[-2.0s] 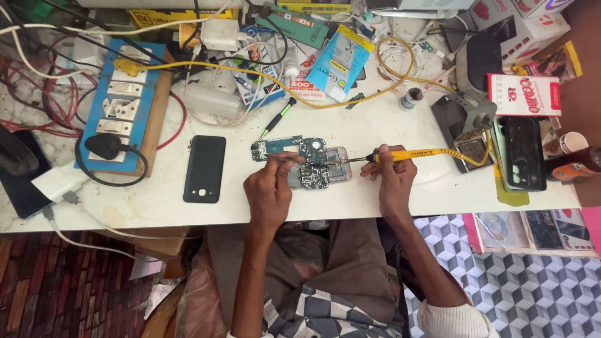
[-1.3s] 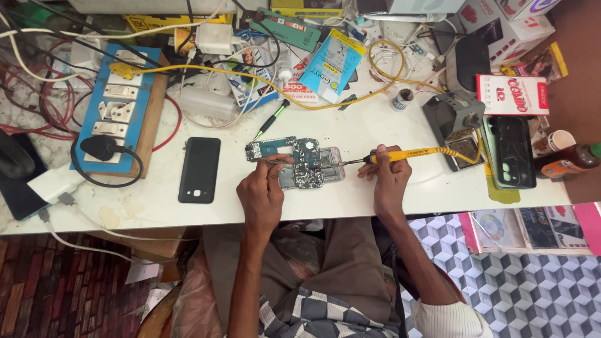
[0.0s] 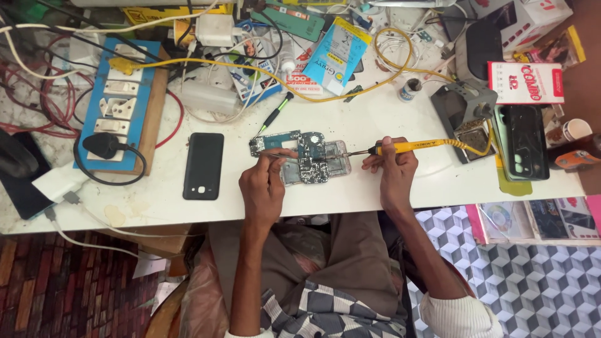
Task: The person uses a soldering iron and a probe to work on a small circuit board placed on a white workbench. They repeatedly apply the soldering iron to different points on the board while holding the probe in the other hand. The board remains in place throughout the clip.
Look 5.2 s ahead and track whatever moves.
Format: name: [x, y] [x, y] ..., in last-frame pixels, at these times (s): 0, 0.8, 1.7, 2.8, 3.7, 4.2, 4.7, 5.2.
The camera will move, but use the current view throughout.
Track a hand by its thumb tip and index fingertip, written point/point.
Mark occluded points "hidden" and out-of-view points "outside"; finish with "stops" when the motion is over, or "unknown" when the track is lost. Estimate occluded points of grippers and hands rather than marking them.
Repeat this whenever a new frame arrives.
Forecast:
left hand: [278, 156]/[286, 156] [290, 154]/[295, 155] [293, 156]/[299, 153] [284, 155]/[293, 151] stops

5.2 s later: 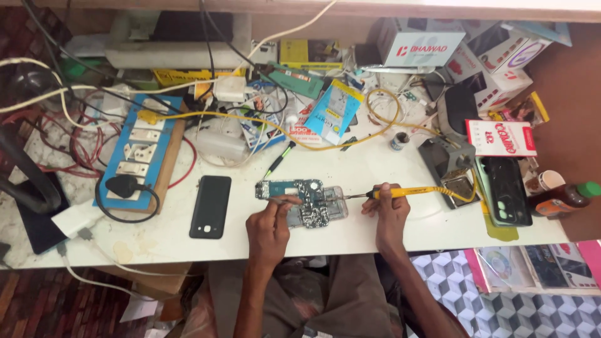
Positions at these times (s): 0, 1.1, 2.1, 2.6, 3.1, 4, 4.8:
thin metal probe: [283, 201] [295, 198] [289, 197] stops

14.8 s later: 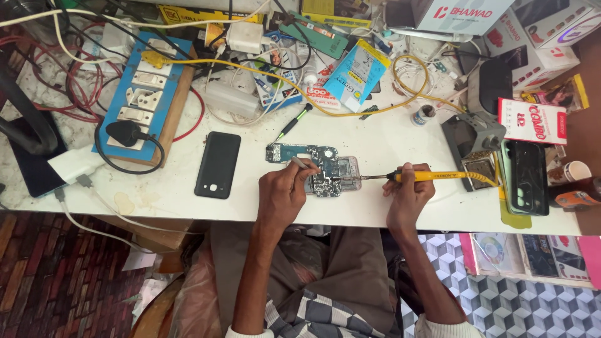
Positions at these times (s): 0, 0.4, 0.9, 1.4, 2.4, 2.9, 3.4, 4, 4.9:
yellow soldering iron: [412, 177] [411, 179] [409, 176] [416, 176] [411, 172] [426, 177] [422, 181] [420, 177] [409, 180]
right hand: [409, 165]/[402, 174] [409, 166]/[401, 175] [406, 164]/[398, 175] [414, 163]/[408, 173] [408, 161]/[399, 170] [426, 166]/[418, 175] [419, 171]/[413, 176] [420, 167]/[410, 169] [406, 168]/[396, 176]

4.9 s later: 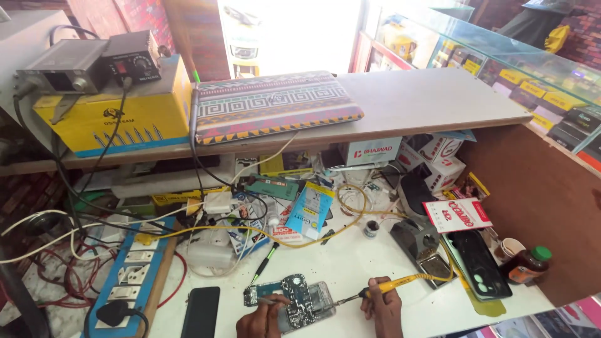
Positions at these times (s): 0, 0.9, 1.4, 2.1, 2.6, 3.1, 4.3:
thin metal probe: [273, 301] [257, 297] [270, 295] [273, 296] [271, 294] [270, 295] [266, 295]

